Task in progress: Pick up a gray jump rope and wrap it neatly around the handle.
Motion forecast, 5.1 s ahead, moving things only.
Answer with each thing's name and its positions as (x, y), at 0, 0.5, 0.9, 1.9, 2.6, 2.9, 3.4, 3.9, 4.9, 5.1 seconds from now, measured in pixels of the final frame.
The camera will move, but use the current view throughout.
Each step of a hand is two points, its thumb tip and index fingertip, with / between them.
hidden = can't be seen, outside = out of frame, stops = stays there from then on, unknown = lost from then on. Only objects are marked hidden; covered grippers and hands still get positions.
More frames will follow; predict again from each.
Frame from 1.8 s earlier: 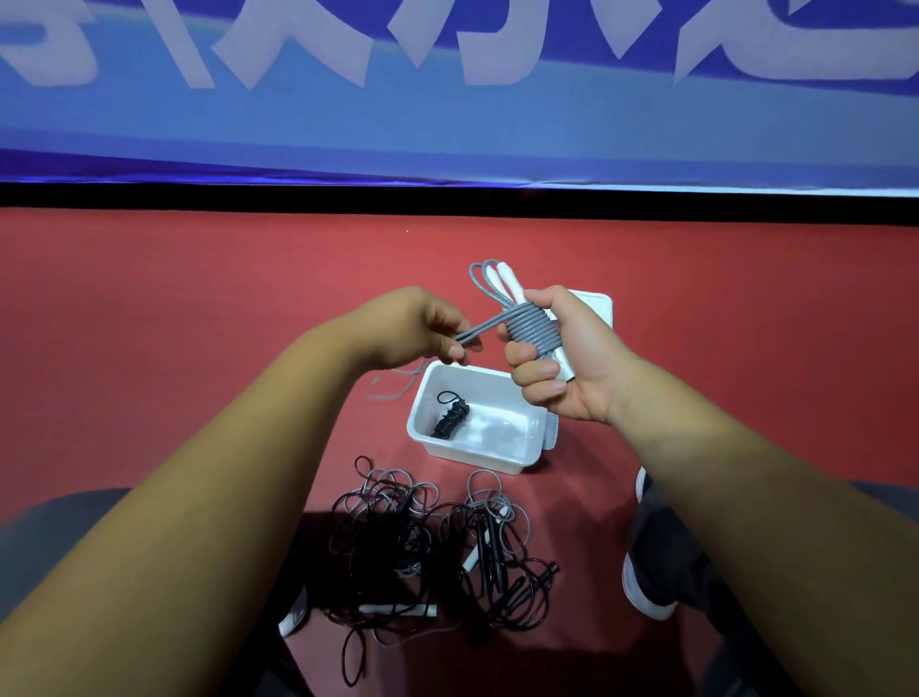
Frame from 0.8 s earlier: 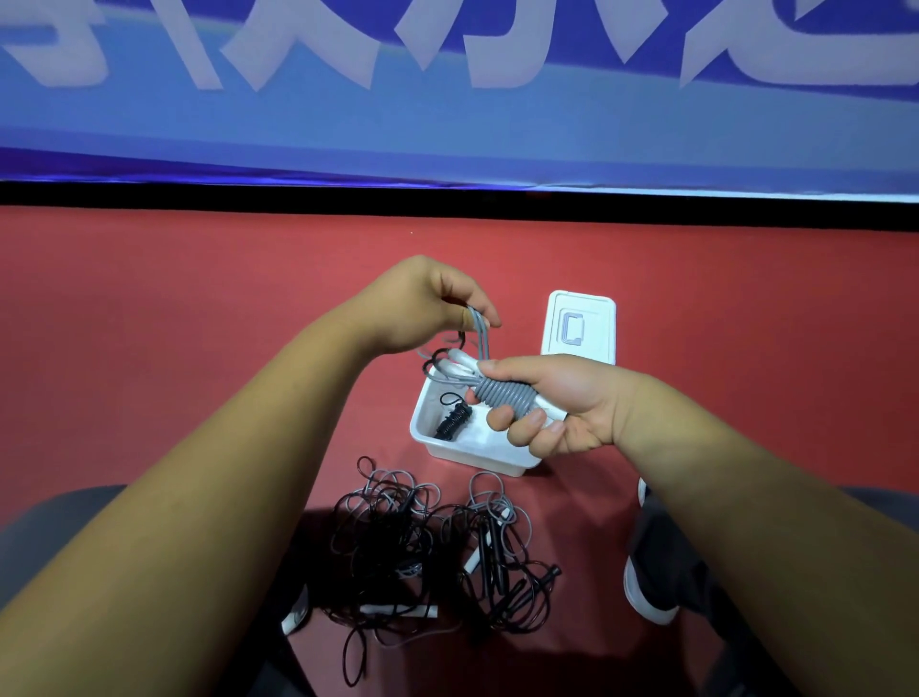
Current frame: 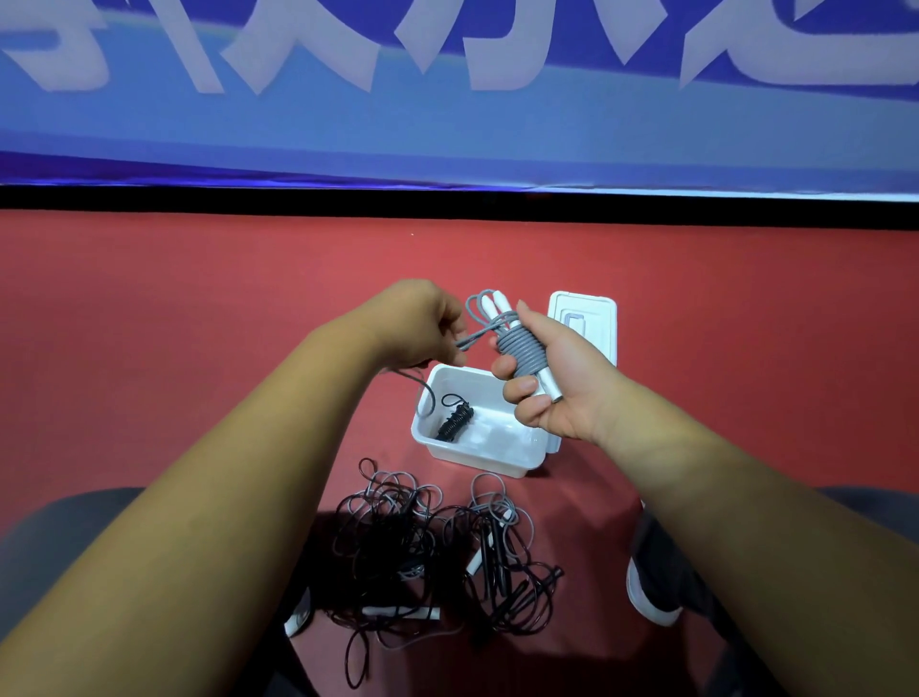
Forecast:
gray jump rope with white handles: (521, 349) (537, 341) (535, 341) (533, 329) (501, 394) (521, 370) (523, 363) (533, 347) (509, 378) (511, 389)
left hand: (456, 362)/(452, 347) (479, 292)/(490, 314) (474, 358)/(473, 348) (466, 360)/(467, 363) (471, 337)/(487, 336) (459, 348)/(484, 336) (476, 342)/(455, 351) (471, 353)/(477, 348) (466, 365)/(475, 364) (454, 350)/(478, 350)
right hand: (513, 308)/(499, 349) (543, 285)/(519, 335) (525, 307)/(512, 340) (523, 297)/(504, 335) (480, 354)/(467, 399) (508, 331)/(494, 367) (505, 318)/(503, 354) (518, 310)/(505, 344) (483, 349)/(477, 400) (482, 365)/(444, 414)

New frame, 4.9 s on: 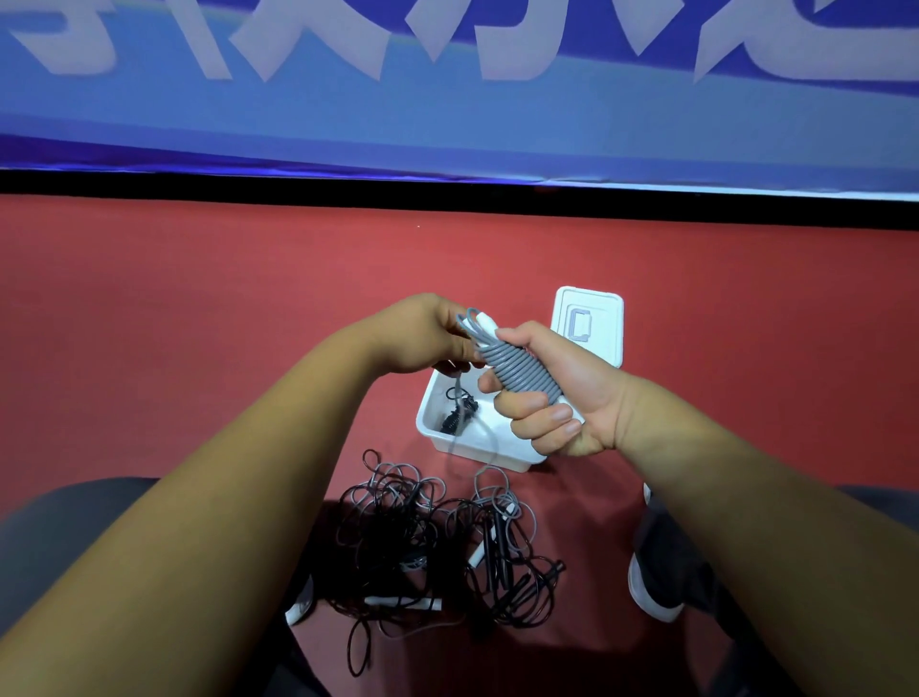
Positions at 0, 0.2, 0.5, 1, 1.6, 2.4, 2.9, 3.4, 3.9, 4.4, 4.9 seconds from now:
gray jump rope with white handles: (520, 371) (521, 382) (521, 412) (524, 386) (531, 350) (538, 333) (556, 327) (528, 357) (518, 397) (535, 361) (543, 348)
left hand: (475, 357)/(485, 356) (464, 342)/(488, 342) (488, 355)/(499, 342) (477, 338)/(503, 326) (497, 343)/(471, 352) (471, 339)/(476, 332) (480, 307)/(497, 319) (475, 338)/(476, 343) (481, 329)/(487, 326) (464, 345)/(483, 326) (498, 323)/(485, 346)
right hand: (495, 341)/(488, 392) (493, 357)/(454, 405) (482, 391)/(484, 429) (489, 359)/(496, 382) (531, 293)/(508, 342) (529, 294)/(512, 334) (550, 286)/(533, 324) (507, 320)/(498, 369) (485, 363)/(488, 402) (521, 317)/(505, 350) (532, 300)/(520, 344)

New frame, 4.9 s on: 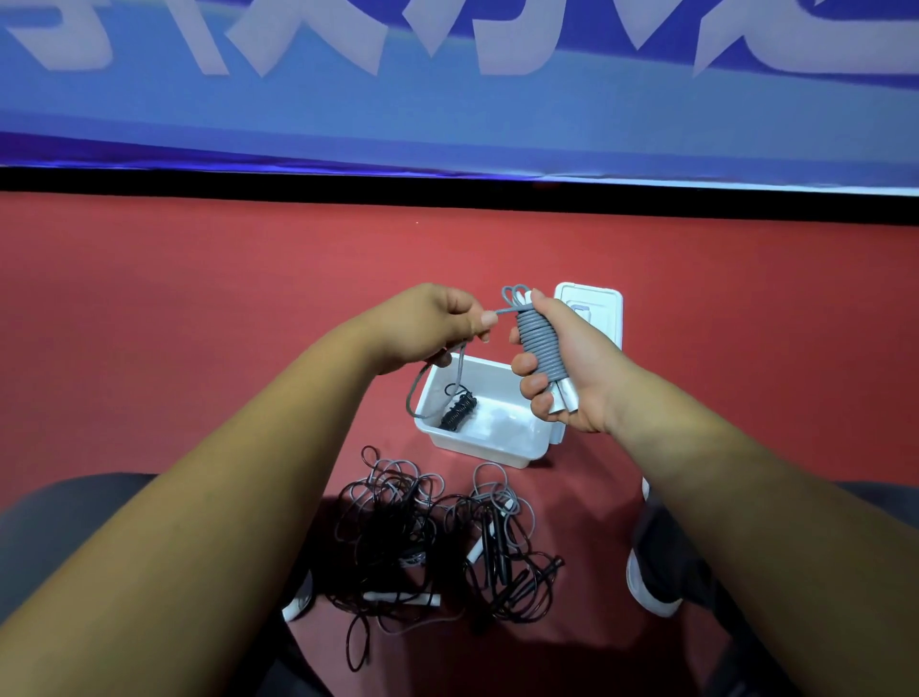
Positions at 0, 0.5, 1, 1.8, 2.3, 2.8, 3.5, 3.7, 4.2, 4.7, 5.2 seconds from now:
gray jump rope with white handles: (540, 343) (546, 341) (543, 343) (519, 416) (532, 364) (528, 367) (545, 350) (534, 355) (519, 393) (519, 417) (532, 398)
left hand: (494, 318)/(482, 342) (494, 345)/(497, 334) (479, 350)/(484, 351) (480, 350)/(497, 344) (477, 334)/(503, 315) (480, 376)/(469, 344) (473, 335)/(482, 339) (466, 362)/(470, 351) (456, 359)/(467, 355) (480, 354)/(492, 350) (486, 328)/(498, 315)
right hand: (528, 295)/(517, 340) (529, 292)/(521, 339) (525, 295)/(515, 345) (478, 381)/(471, 440) (511, 322)/(493, 346) (510, 314)/(494, 358) (529, 299)/(519, 345) (515, 299)/(507, 354) (482, 355)/(486, 412) (472, 378)/(481, 423) (488, 351)/(479, 375)

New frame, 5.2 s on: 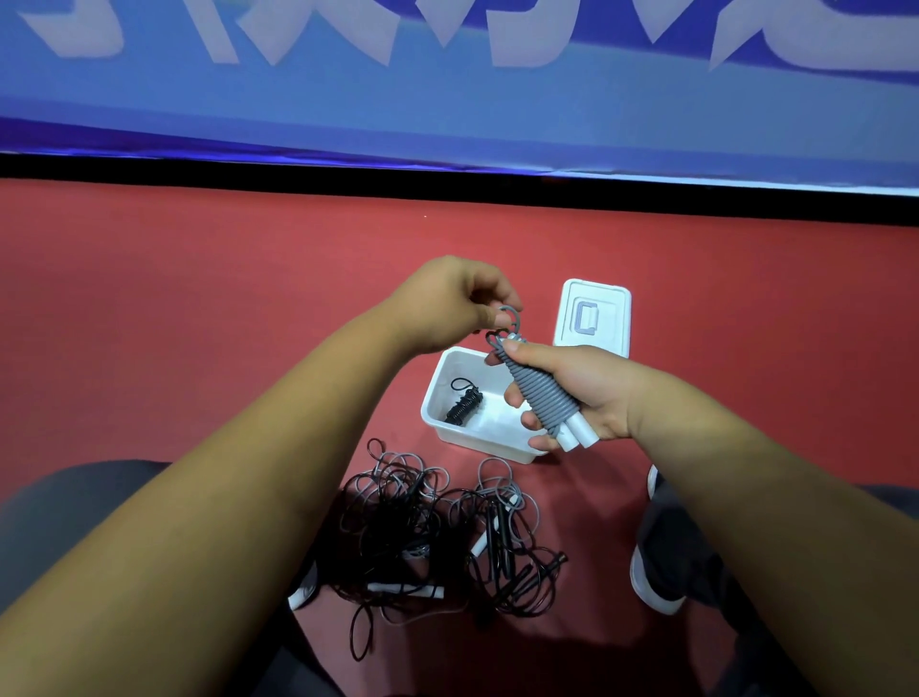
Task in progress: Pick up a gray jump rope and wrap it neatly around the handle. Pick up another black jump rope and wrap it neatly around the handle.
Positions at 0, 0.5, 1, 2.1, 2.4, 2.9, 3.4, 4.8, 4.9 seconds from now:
gray jump rope with white handles: (543, 392) (546, 379) (546, 372) (554, 371) (548, 372) (543, 357) (541, 357) (493, 404) (492, 412)
left hand: (498, 321)/(510, 309) (509, 320)/(523, 312) (515, 326)/(528, 317) (520, 318)/(518, 300) (512, 327)/(509, 314) (501, 332)/(485, 345) (489, 335)/(492, 339) (426, 387)/(434, 393) (425, 388)/(434, 395)
right hand: (500, 344)/(489, 368) (514, 332)/(497, 355) (537, 299)/(506, 356) (533, 303)/(526, 349) (531, 303)/(510, 351) (514, 352)/(528, 329) (511, 355)/(545, 342) (497, 393)/(497, 397) (500, 393)/(499, 397)

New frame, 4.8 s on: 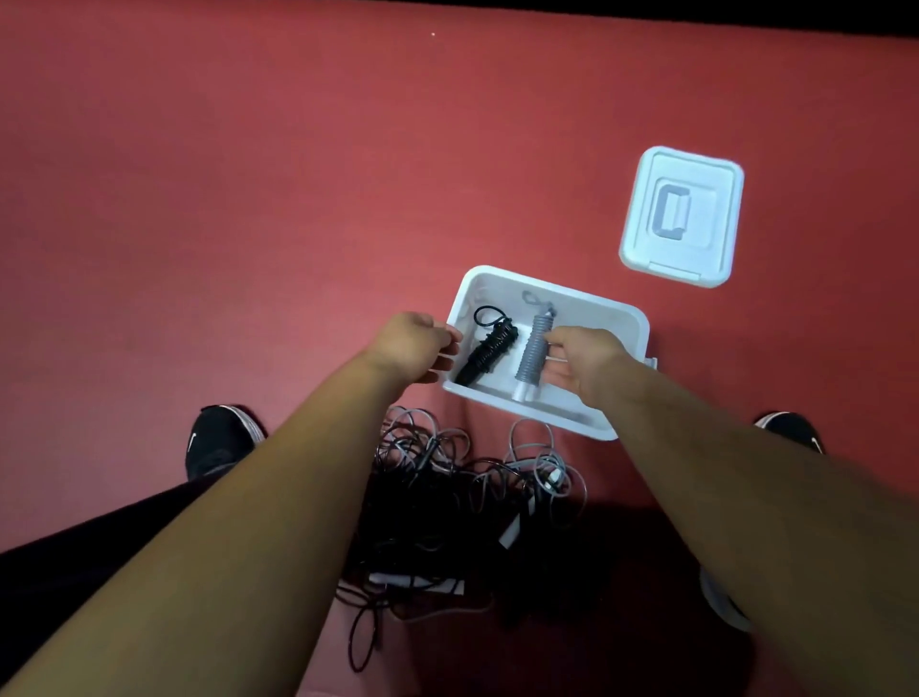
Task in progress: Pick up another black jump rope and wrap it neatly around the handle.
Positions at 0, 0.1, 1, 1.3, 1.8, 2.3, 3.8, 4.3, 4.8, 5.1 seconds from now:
black jump rope: hidden hidden hidden hidden (435, 496) (428, 482) hidden outside outside outside
left hand: (441, 338)/(453, 346) (438, 340)/(453, 349) (411, 478)/(445, 459) (419, 485)/(442, 454) (423, 475)/(448, 461) (453, 436)/(452, 437) (509, 375)/(496, 402) (452, 8)/(494, 106) (601, 160)/(452, 233) (559, 280)/(472, 356)
right hand: (545, 341)/(544, 346) (551, 342)/(548, 347) (510, 455)/(503, 467) (497, 468)/(488, 477) (485, 467)/(478, 475) (490, 460)/(480, 469) unknown

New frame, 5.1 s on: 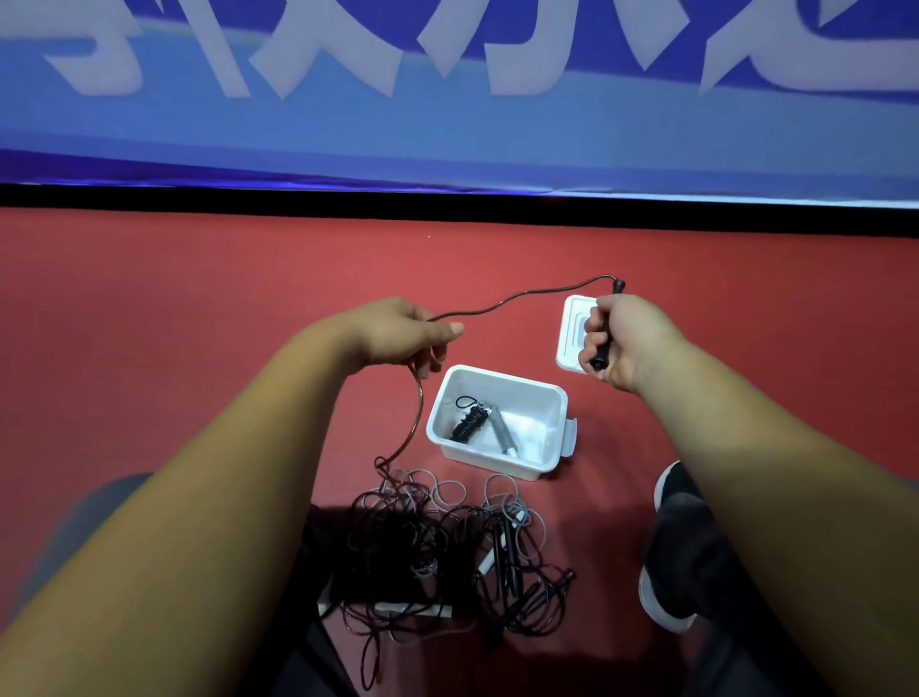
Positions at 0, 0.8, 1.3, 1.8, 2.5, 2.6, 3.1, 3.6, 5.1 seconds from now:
black jump rope: (607, 328) (524, 368) (539, 332) (621, 294) (541, 369) (534, 371) (518, 368) (607, 321) (608, 317)
left hand: (462, 326)/(437, 358) (458, 306)/(472, 286) (458, 329)/(477, 328) (471, 433)/(498, 440) (498, 303)/(492, 301) (494, 288)/(493, 290) (438, 291)/(450, 285) (489, 411)/(512, 414) (486, 412)/(515, 417)
right hand: (594, 315)/(594, 312) (493, 374)/(485, 367) (501, 331)/(505, 333) (586, 274)/(586, 273) (500, 350)/(492, 355) (496, 352)/(486, 357) (483, 355)/(473, 361) (584, 298)/(571, 298) (586, 300)/(580, 293)

